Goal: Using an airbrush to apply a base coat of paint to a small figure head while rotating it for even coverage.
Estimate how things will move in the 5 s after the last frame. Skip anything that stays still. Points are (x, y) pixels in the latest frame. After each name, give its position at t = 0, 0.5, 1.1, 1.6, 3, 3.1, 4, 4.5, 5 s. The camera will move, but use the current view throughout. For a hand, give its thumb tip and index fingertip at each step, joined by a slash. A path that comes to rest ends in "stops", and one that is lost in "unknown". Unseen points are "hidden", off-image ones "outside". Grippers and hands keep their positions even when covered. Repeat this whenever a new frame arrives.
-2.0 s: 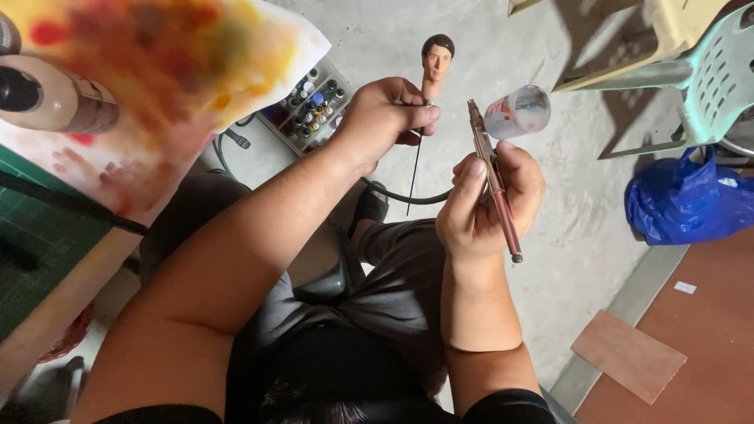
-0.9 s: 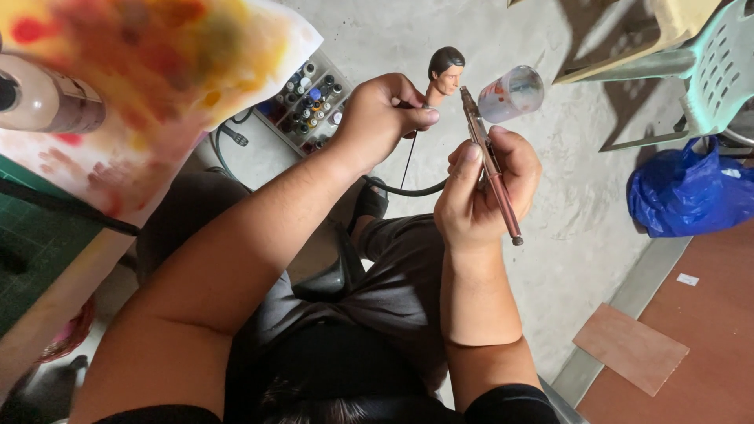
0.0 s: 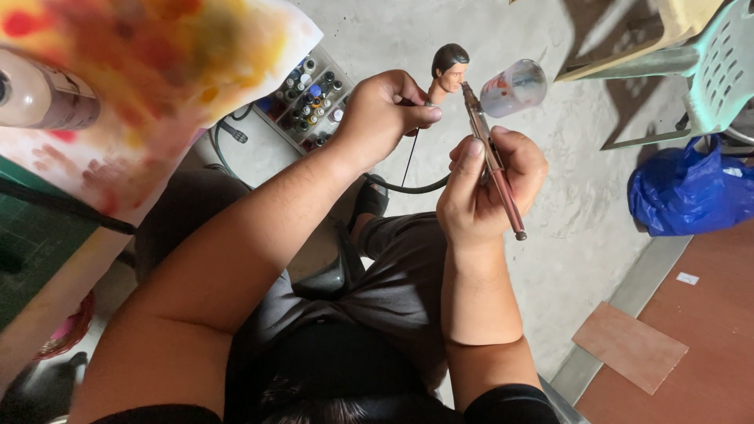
small figure head on a clip stick: (448, 74) (447, 72) (427, 55) (392, 7) (411, 47) (414, 48) (416, 46) (414, 43) (414, 38)
red and silver airbrush with paint cup and hose: (489, 151) (483, 151) (498, 155) (536, 146) (539, 120) stops
left hand: (439, 113)/(412, 107) (438, 112)/(411, 106) (422, 94)/(411, 90) (398, 56)/(385, 55) (411, 91)/(399, 86) (414, 95)/(401, 90) (414, 96)/(396, 90) (412, 93)/(394, 87) (406, 85)/(388, 78)
right hand: (476, 148)/(497, 140) (471, 148)/(488, 142) (489, 151)/(508, 137) (531, 142)/(549, 130) (532, 111)/(549, 98) stops

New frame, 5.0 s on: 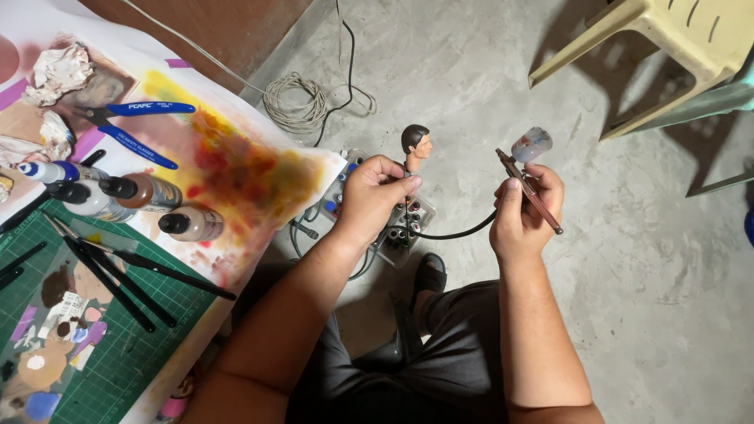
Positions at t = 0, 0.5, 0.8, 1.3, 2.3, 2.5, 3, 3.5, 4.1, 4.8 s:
small figure head on a clip stick: (416, 147) (411, 142) (403, 135) (392, 122) (401, 127) (400, 125) (386, 117) (391, 121) (398, 122) (399, 121)
red and silver airbrush with paint cup and hose: (525, 185) (522, 185) (524, 186) (528, 189) (529, 189) (529, 189) (524, 188) (521, 204) (498, 231) (498, 238)
left hand: (416, 179)/(403, 177) (413, 175)/(401, 173) (405, 166)/(396, 165) (396, 152)/(389, 153) (396, 153)/(385, 152) (395, 152)/(386, 151) (391, 146)/(384, 147) (396, 150)/(390, 151) (402, 152)/(397, 151) (402, 152)/(397, 152)
right hand: (516, 179)/(527, 167) (514, 179)/(525, 168) (515, 181)/(526, 169) (519, 182)/(531, 172) (521, 183)/(531, 172) (520, 183)/(532, 172) (517, 183)/(527, 173) (513, 199)/(525, 188) (491, 227)/(499, 217) (488, 237)/(502, 229)

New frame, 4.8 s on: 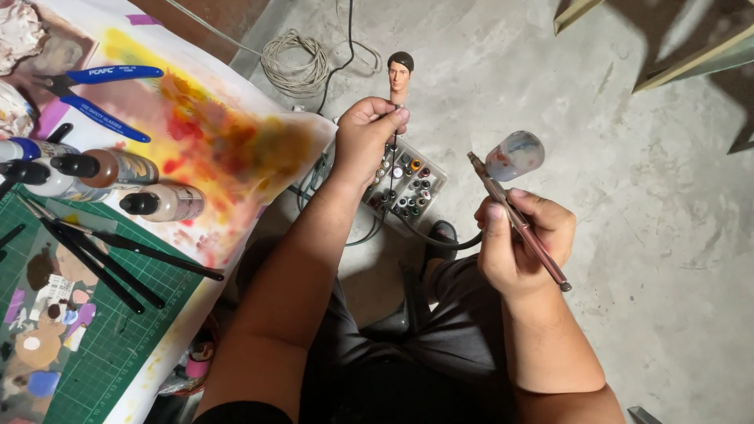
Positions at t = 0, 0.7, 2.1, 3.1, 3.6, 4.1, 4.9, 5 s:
small figure head on a clip stick: (399, 77) (404, 79) (411, 86) (417, 86) (411, 79) stops
red and silver airbrush with paint cup and hose: (508, 207) (490, 206) (497, 199) (488, 195) (481, 192) (480, 195) (474, 192) (483, 188)
right hand: (497, 206)/(513, 197) (480, 205)/(497, 197) (485, 195)/(501, 188) (479, 188)/(491, 183) (474, 186)/(486, 177) (472, 190)/(484, 181) (465, 187)/(477, 180) (475, 184)/(487, 177)

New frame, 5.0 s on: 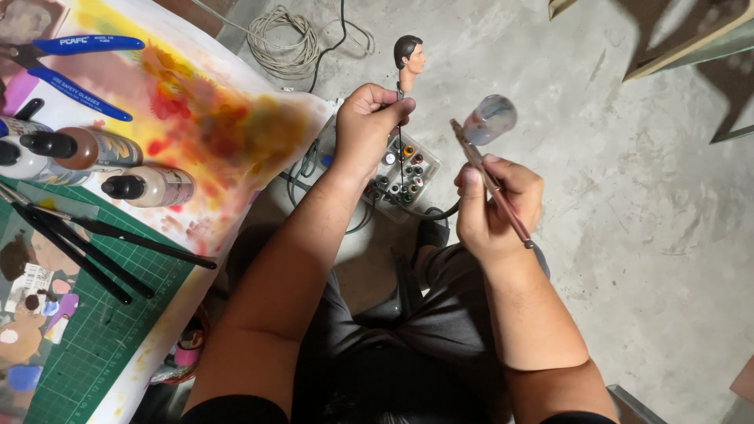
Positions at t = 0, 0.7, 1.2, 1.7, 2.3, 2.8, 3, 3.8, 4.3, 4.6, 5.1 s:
right hand: (477, 170)/(489, 163) (476, 171)/(489, 166) (484, 167)/(499, 153) (480, 173)/(494, 166) (480, 174)/(496, 169) (487, 168)/(500, 159) (487, 166)/(501, 152) (479, 168)/(489, 163) (474, 169)/(487, 161) (483, 163)/(495, 156) (469, 167)/(482, 160)

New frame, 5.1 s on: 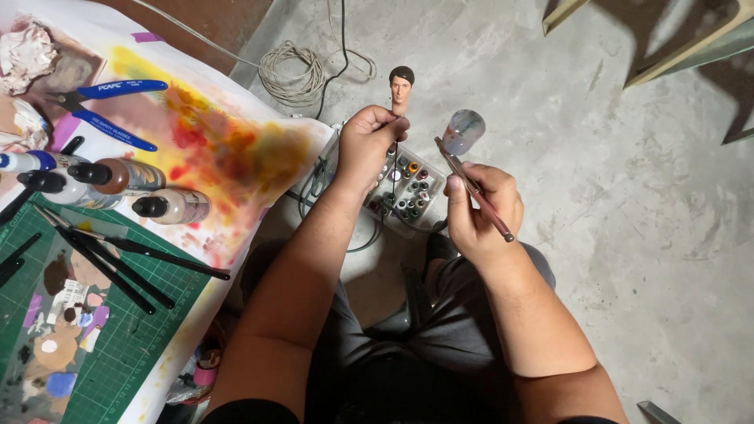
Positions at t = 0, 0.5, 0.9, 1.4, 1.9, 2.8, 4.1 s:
small figure head on a clip stick: (401, 90) (397, 88) (390, 84) (401, 89) (398, 85) (377, 76) (382, 83)
red and silver airbrush with paint cup and hose: (468, 180) (471, 180) (475, 177) (454, 183) (461, 180) (494, 176) (488, 174)
left hand: (406, 122)/(402, 123) (403, 122)/(400, 122) (397, 117)/(391, 120) (404, 120)/(394, 121) (405, 118)/(390, 119) (386, 109)/(379, 112) (390, 114)/(384, 116)
right hand: (459, 177)/(470, 169) (462, 175)/(472, 168) (466, 170)/(474, 156) (445, 178)/(454, 169) (451, 175)/(460, 166) (486, 168)/(496, 155) (478, 169)/(488, 155)

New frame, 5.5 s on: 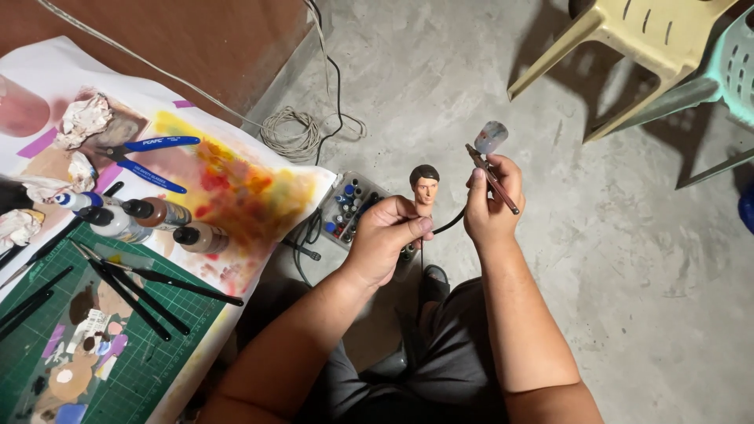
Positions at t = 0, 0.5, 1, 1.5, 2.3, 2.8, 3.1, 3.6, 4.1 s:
small figure head on a clip stick: (424, 190) (420, 185) (417, 182) (415, 179) (412, 177) (407, 174) (395, 158) (401, 154) (415, 162)
red and silver airbrush with paint cup and hose: (490, 174) (488, 174) (486, 174) (486, 174) (486, 175) (486, 174) (488, 181) (482, 216) (477, 225)
left hand: (431, 219)/(421, 219) (428, 213)/(417, 215) (426, 212)/(413, 214) (423, 211)/(409, 214) (422, 209)/(409, 211) (417, 204)/(410, 207) (404, 185)/(399, 188) (398, 176)/(392, 176) (408, 182)/(401, 182)
right hand: (483, 168)/(491, 157) (481, 169)/(487, 157) (478, 168)/(486, 158) (479, 168)/(487, 158) (480, 169)/(486, 159) (479, 169)/(487, 158) (480, 175)/(490, 162) (474, 210)/(482, 198) (471, 220)/(478, 210)

